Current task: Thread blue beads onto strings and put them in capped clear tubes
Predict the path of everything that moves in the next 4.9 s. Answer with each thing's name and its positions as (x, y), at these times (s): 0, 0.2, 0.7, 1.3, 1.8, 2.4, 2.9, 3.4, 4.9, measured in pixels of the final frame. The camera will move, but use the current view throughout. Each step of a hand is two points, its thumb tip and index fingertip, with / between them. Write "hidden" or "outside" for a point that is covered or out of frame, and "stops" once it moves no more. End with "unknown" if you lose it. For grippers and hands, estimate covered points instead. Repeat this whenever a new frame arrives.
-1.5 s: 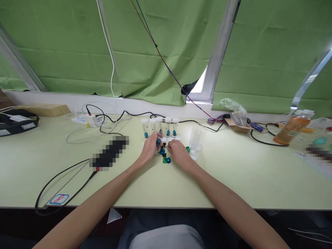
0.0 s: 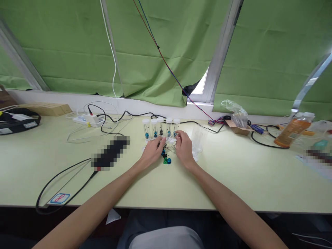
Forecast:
clear plastic tube: (167, 140) (166, 140) (167, 140) (168, 140) (169, 140) (165, 138) (170, 138) (174, 137) (173, 141)
blue bead on a string: hidden hidden hidden hidden hidden (163, 144) (166, 144) (170, 142) (174, 145)
left hand: (165, 138)/(162, 147) (165, 138)/(162, 147) (165, 138)/(162, 146) (167, 139)/(164, 148) (167, 139)/(165, 148) (163, 135)/(166, 143) (171, 144)/(169, 143) (172, 145)/(171, 138) (158, 147)/(164, 145)
right hand: (179, 136)/(174, 133) (180, 135)/(174, 132) (181, 136)/(173, 132) (180, 134)/(178, 130) (179, 133)/(177, 132) (180, 133)/(178, 131) (170, 137)/(173, 129) (173, 135)/(178, 128) (167, 141)/(170, 138)

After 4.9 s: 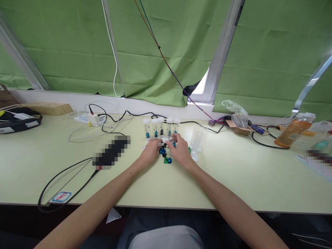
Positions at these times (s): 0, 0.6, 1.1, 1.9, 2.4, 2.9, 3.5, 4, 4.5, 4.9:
clear plastic tube: (174, 140) (169, 142) (165, 141) (166, 142) (166, 143) (165, 143) (165, 146) stops
left hand: (159, 147)/(164, 145) (161, 136)/(163, 135) (156, 129)/(158, 137) (157, 130)/(157, 138) (160, 133)/(159, 139) (158, 134)/(158, 140) (158, 137)/(159, 142) stops
right hand: (167, 141)/(170, 138) (167, 142)/(168, 140) (163, 145)/(164, 138) (161, 148)/(163, 137) (161, 150)/(163, 138) (161, 150)/(164, 137) (162, 150)/(163, 143) (162, 151)/(163, 142) (162, 152)/(163, 146) (162, 152)/(163, 146)

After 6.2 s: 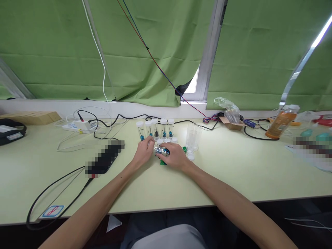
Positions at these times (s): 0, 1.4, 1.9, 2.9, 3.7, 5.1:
clear plastic tube: (161, 150) (160, 147) (160, 147) (158, 140) (157, 140) (134, 136)
white tube cap: hidden (149, 141) (150, 140) (153, 135) (153, 136) (132, 128)
left hand: (152, 142)/(154, 145) (155, 138)/(153, 144) (155, 138)/(153, 144) (156, 137)/(158, 131) (155, 137)/(158, 133) (141, 131)/(130, 125)
right hand: (158, 155)/(158, 148) (157, 151)/(158, 148) (157, 152)/(157, 148) (161, 143)/(159, 146) (161, 143)/(159, 148) (165, 139)/(162, 142)

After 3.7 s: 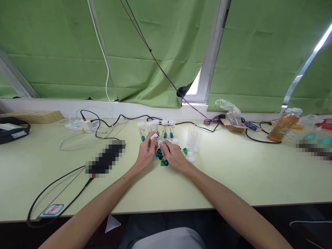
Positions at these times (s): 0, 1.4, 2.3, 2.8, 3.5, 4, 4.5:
clear plastic tube: (158, 141) (135, 136) stops
white tube cap: (154, 136) (134, 128) stops
left hand: (156, 137)/(159, 134) (143, 131)/(132, 125) (142, 133)/(133, 130) (143, 134)/(133, 132) (142, 136)/(137, 132) (151, 144)/(151, 142) (153, 146)/(153, 145)
right hand: (162, 144)/(160, 149) (166, 139)/(163, 143) (165, 141)/(162, 146) (164, 141)/(163, 148) stops

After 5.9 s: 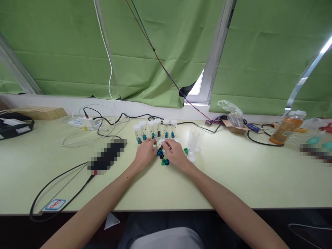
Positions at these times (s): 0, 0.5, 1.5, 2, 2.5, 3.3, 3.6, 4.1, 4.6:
left hand: (156, 146)/(156, 147) (156, 146)/(156, 148) (157, 147)/(158, 146) (156, 147)/(158, 147) (158, 147)/(160, 148) (162, 149)/(163, 147) (161, 147)/(163, 147) (161, 145)/(162, 145) (162, 145)/(163, 145)
right hand: (164, 142)/(163, 149) (164, 143)/(163, 150) (175, 148)/(169, 137) (173, 148)/(169, 140) (174, 148)/(168, 142) (172, 148)/(169, 146) (172, 147)/(168, 146) (167, 148)/(164, 147) (164, 149)/(161, 149)

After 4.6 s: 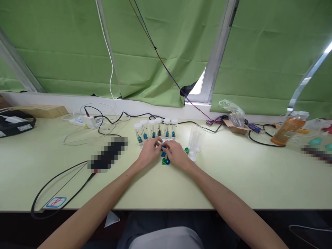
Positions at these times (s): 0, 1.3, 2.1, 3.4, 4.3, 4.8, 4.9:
blue bead on a string: (163, 149) hidden (167, 150) (170, 141) stops
blue bead on a string: hidden hidden (163, 150) (161, 138) (163, 141) (161, 145) (160, 147)
left hand: (163, 144)/(164, 144) (166, 150)/(167, 148) (164, 154)/(162, 156) (165, 139)/(164, 138) (167, 142)/(166, 141) (165, 146)/(166, 145) (164, 148)/(166, 149)
right hand: (165, 148)/(161, 148) (169, 148)/(165, 150) (170, 145)/(168, 149) (171, 138)/(170, 142) (168, 139)/(168, 142) (170, 139)/(169, 140) (170, 139)/(168, 140)

